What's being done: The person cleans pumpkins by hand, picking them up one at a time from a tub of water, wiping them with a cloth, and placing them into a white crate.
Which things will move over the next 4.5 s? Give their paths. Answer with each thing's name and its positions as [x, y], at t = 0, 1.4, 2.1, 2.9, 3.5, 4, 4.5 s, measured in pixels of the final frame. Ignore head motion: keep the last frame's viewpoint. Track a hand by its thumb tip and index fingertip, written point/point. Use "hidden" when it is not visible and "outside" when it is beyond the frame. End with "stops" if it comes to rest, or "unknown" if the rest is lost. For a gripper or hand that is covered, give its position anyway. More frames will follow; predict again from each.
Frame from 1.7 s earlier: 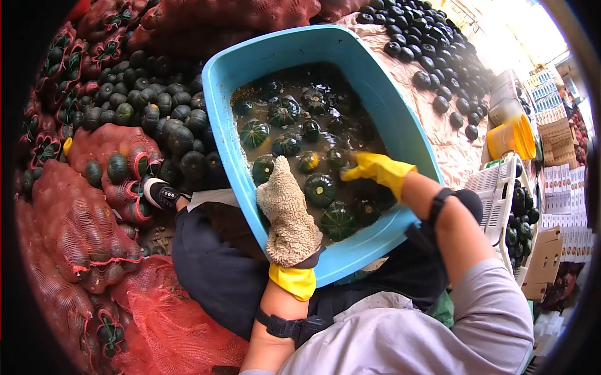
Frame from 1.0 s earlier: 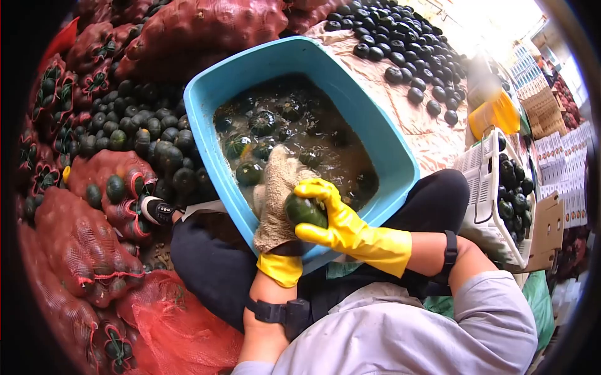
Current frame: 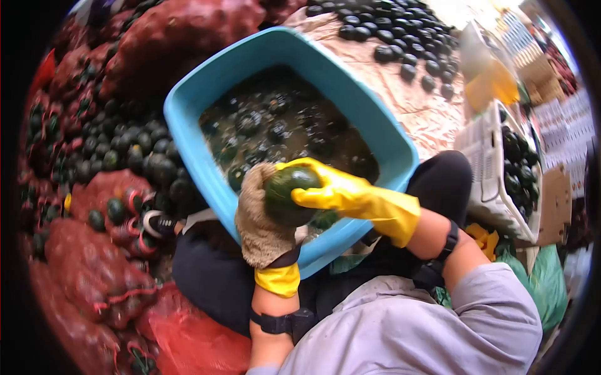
green pumpkin with orange patch: hidden hidden [311, 202] [295, 181] [294, 199] [302, 190] [516, 137]
left hand: [304, 192]/[279, 165] [247, 182]/[236, 163] [318, 186]/[296, 155] [301, 192]/[286, 172] [286, 186]/[273, 170] [258, 178]/[265, 186] [250, 181]/[256, 171]
right hand: [292, 196]/[281, 168] [291, 210]/[278, 183] [300, 200]/[300, 167] [304, 177]/[295, 144] [296, 205]/[286, 167] [307, 193]/[305, 159] [507, 114]/[503, 108]

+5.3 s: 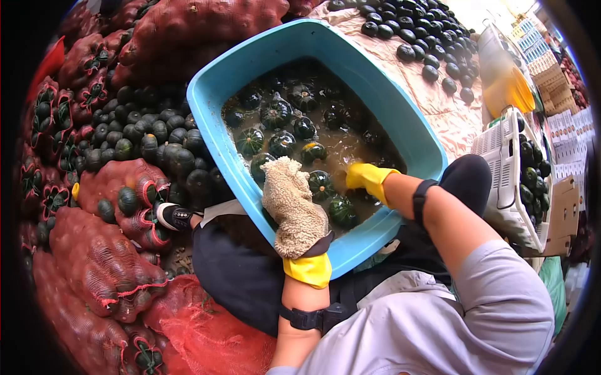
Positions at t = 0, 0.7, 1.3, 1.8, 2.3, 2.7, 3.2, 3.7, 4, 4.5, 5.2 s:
small dark green pumpkin: hidden [362, 191] [342, 174] [336, 200] [329, 180] [331, 181] [337, 187] [431, 141] hidden hidden hidden
left hand: [278, 164]/[284, 162] [282, 164]/[294, 160] [352, 185]/[357, 165] [346, 183]/[342, 167] [315, 169]/[312, 161] [316, 164]/[325, 154] [335, 170]/[335, 164] [332, 170]/[330, 165] [282, 165]/[285, 160] [301, 178]/[296, 162] [333, 192]/[315, 160]
right hand: [344, 182]/[345, 171] [351, 202]/[342, 184] [332, 174]/[340, 151] [333, 177]/[327, 155] [328, 184]/[328, 157] [328, 191]/[326, 156] [337, 204]/[331, 163] [441, 150]/[434, 131] [538, 112]/[535, 102] [392, 186]/[385, 174] [325, 191]/[326, 158]

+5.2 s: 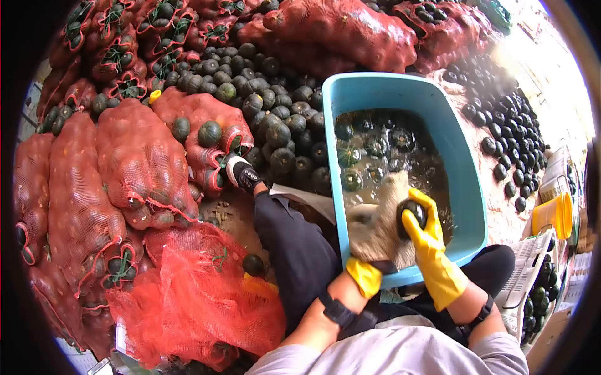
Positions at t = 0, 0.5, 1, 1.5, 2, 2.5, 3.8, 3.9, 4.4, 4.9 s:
small dark green pumpkin: [410, 218] [409, 221] [409, 224] [409, 209] [487, 223] hidden hidden hidden hidden hidden
left hand: [409, 219]/[411, 188] [407, 213]/[412, 194] [407, 211]/[408, 200] [415, 197]/[418, 192] [418, 198]/[421, 205] [386, 194]/[380, 180] [431, 212]/[432, 190] [413, 212]/[417, 194] [420, 220]/[418, 193] [408, 185]/[416, 185]
right hand: [404, 215]/[414, 193] [409, 210]/[409, 194] [411, 226]/[411, 199] [412, 204]/[423, 186] [511, 221]/[491, 210] [422, 244]/[419, 222] [416, 216]/[424, 189] [412, 212]/[419, 192] [414, 231]/[417, 201] [414, 207]/[421, 188]

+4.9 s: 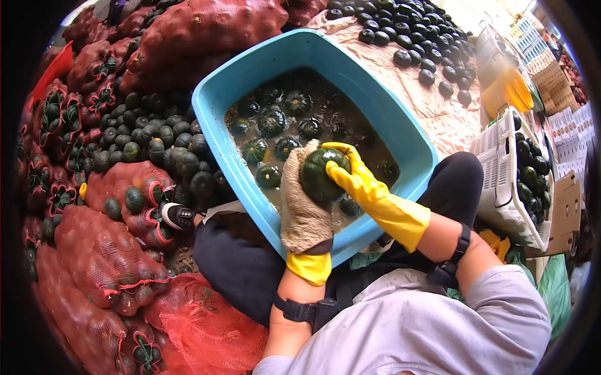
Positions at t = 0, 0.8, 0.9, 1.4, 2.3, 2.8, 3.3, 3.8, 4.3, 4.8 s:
small dark green pumpkin: [324, 174] outside outside hidden hidden hidden hidden hidden hidden hidden
small dark green pumpkin: hidden hidden hidden [297, 156] [318, 176] [319, 191] [316, 185] [332, 190] hidden hidden
left hand: [299, 155]/[312, 148] [299, 196]/[270, 169] [296, 198]/[267, 169] [280, 182]/[267, 168] [298, 160]/[309, 151] [309, 172]/[310, 163] [309, 173]/[305, 165] [312, 166]/[313, 163] [302, 186]/[281, 168] [307, 184]/[304, 174]
right hand: [324, 171]/[326, 145] [365, 43]/[358, 37] [302, 111]/[294, 94] [300, 176]/[281, 150] [308, 178]/[303, 160] [316, 202]/[308, 167] [318, 183]/[310, 161] [335, 173]/[323, 172] [486, 109]/[468, 97] [339, 224]/[326, 207]

